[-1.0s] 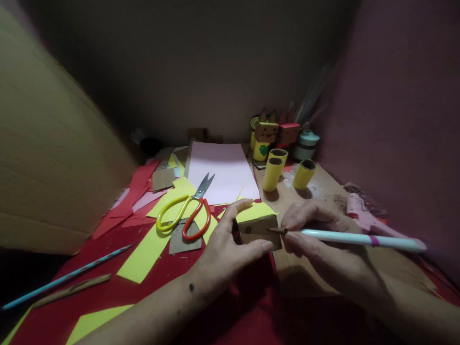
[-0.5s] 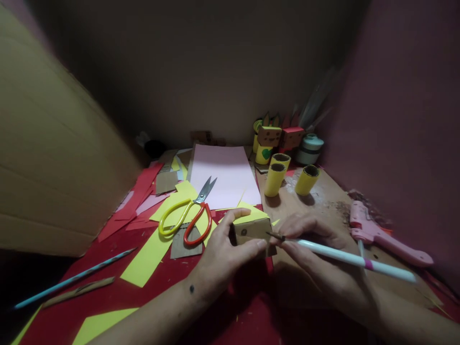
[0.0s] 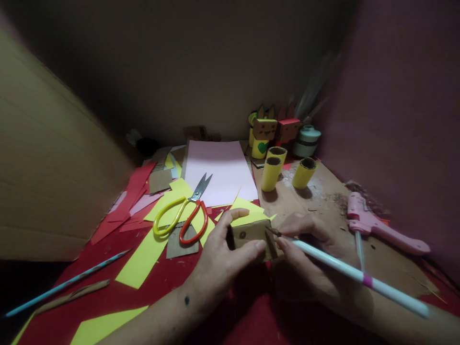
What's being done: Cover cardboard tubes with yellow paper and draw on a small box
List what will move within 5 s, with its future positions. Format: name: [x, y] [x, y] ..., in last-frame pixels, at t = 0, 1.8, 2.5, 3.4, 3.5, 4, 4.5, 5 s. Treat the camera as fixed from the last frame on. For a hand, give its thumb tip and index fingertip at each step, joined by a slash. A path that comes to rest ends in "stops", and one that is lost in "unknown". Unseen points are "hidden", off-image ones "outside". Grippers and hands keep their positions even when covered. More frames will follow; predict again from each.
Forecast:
white pen with purple band: [348, 270] [339, 273] [346, 275] [344, 279] [344, 279] [343, 280] [349, 280] [352, 278]
right hand: [281, 239]/[286, 240] [277, 245]/[280, 243] [279, 241]/[284, 243] [279, 245]/[282, 245] [278, 245]/[281, 246] [277, 249]/[280, 249] [277, 248]/[284, 252] [283, 242]/[286, 244]

